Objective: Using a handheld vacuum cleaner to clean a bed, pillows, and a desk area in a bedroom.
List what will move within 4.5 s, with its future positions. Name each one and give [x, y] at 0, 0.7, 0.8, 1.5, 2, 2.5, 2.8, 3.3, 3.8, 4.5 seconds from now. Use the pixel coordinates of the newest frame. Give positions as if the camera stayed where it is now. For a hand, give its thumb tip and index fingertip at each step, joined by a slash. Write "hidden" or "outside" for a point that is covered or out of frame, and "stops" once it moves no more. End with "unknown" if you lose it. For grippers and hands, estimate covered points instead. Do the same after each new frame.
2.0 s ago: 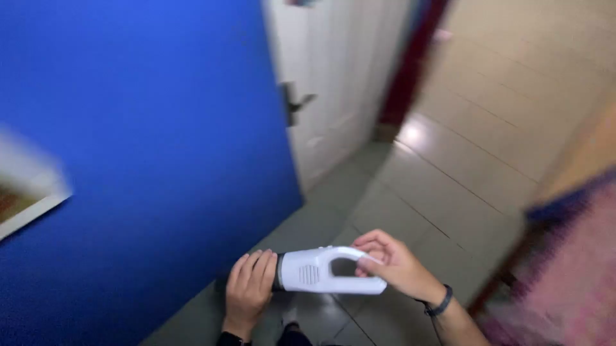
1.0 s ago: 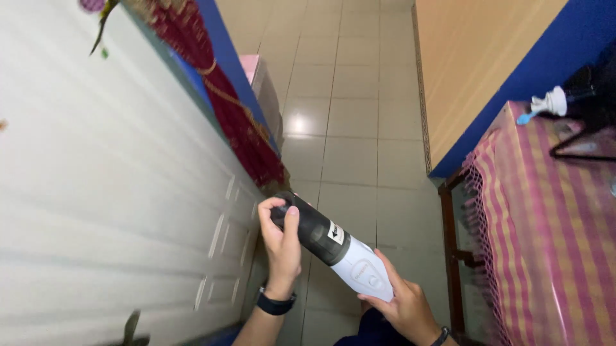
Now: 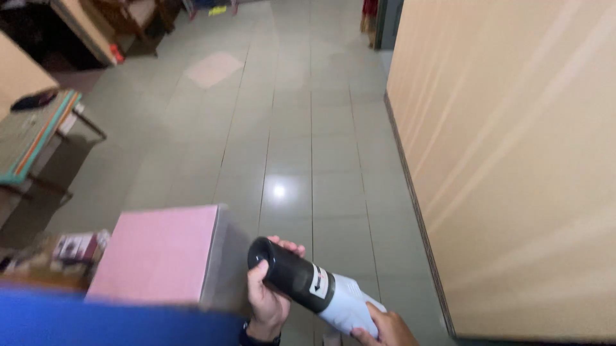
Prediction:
white and black handheld vacuum: [329, 296] [333, 95] [329, 80] [329, 9] outside outside outside outside outside outside
left hand: [263, 263]/[277, 243] [293, 57]/[294, 56] [290, 42]/[295, 53] outside outside outside outside outside outside outside
right hand: [352, 328]/[355, 308] [348, 129]/[364, 125] [345, 107]/[358, 106] [342, 20]/[350, 26] outside outside outside outside outside outside

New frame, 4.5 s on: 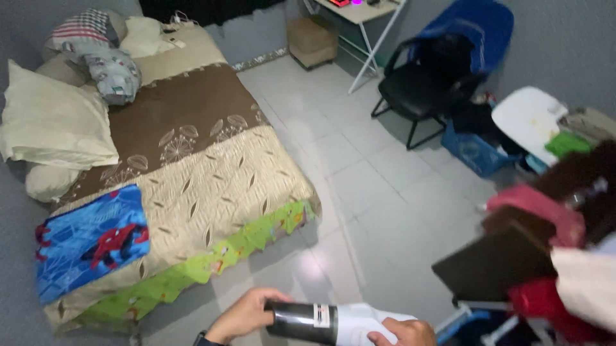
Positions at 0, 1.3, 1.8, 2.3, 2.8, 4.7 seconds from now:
white and black handheld vacuum: [337, 324] [342, 82] [332, 40] [290, 45] [263, 50] [460, 90]
left hand: [279, 318]/[293, 304] [317, 63]/[325, 67] [301, 29]/[307, 30] [257, 27]/[260, 26] [237, 41]/[235, 41] [501, 85]/[496, 95]

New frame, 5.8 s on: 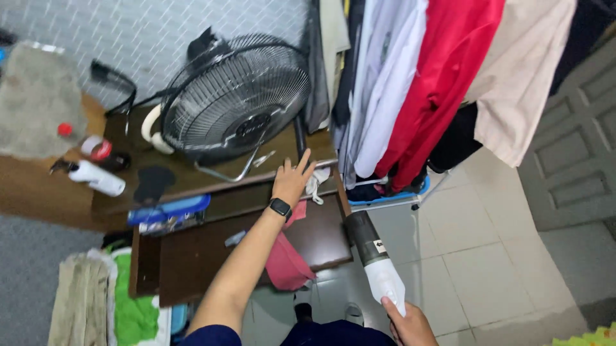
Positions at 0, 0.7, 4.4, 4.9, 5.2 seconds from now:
white and black handheld vacuum: [378, 262] [378, 283] outside outside outside
black vacuum hose attachment: [300, 136] [279, 191] outside outside outside
left hand: [295, 177]/[315, 162] [235, 191]/[216, 178] outside outside outside
right hand: [382, 297]/[384, 316] [374, 329]/[381, 341] unknown

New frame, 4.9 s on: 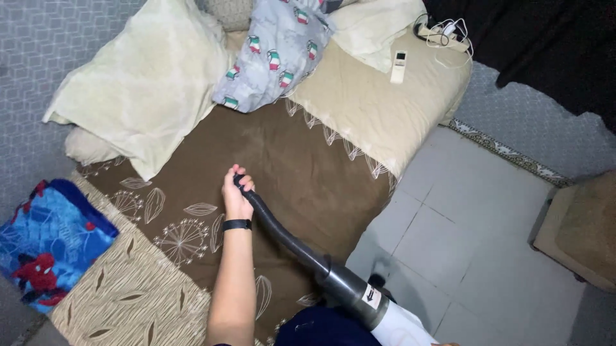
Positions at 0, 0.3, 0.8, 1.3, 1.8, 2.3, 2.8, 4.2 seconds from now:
white and black handheld vacuum: [382, 315] [418, 273] [443, 208] [438, 204] [427, 180] [448, 131] [413, 117] [484, 115]
black vacuum hose attachment: [279, 234] [316, 198] [363, 156] [362, 177] [354, 164] [382, 105] [369, 84] [431, 78]
left hand: [233, 166]/[237, 165] [261, 146]/[262, 145] [339, 140]/[340, 146] [344, 176]/[348, 178] [331, 161]/[339, 164] [353, 144]/[357, 149] [365, 178]/[363, 184] [360, 193]/[355, 199]

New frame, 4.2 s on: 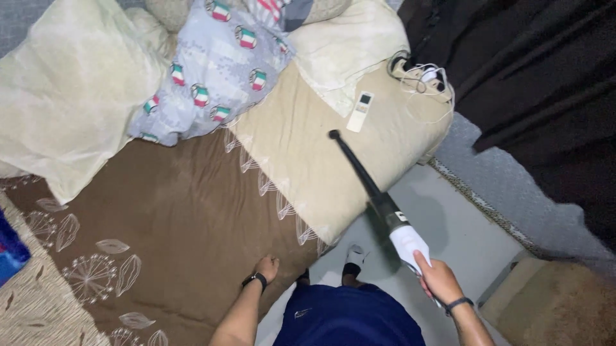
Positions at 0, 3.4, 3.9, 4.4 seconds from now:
white and black handheld vacuum: [401, 230] [437, 144] [378, 141] [374, 147]
black vacuum hose attachment: [356, 166] [365, 110] [331, 108] [324, 114]
right hand: [415, 251]/[422, 283] [464, 155]/[469, 171] [395, 149]/[406, 166] [391, 157]/[401, 172]

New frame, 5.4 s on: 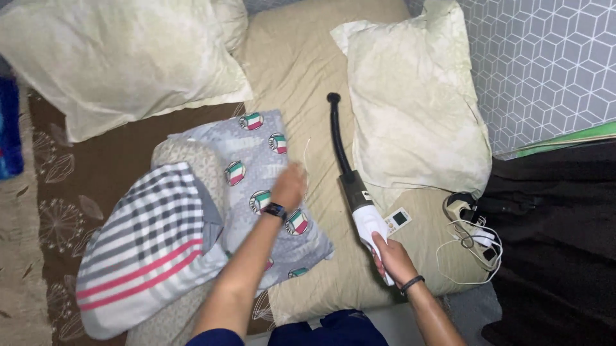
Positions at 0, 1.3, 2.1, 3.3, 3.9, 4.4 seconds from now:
white and black handheld vacuum: [364, 209] [299, 164] [329, 309] [313, 314] outside outside
black vacuum hose attachment: [337, 137] [276, 105] [295, 232] [255, 237] outside outside
gray pillow with red and green prints: [265, 192] [192, 264] [200, 288] [249, 277] stops
white charging cable: [307, 159] [172, 284] hidden outside outside outside
left hand: [299, 182]/[297, 170] [121, 319]/[125, 309] [123, 310]/[130, 307] outside outside outside
right hand: [374, 233]/[373, 255] [305, 180]/[304, 200] [332, 333]/outside outside outside outside

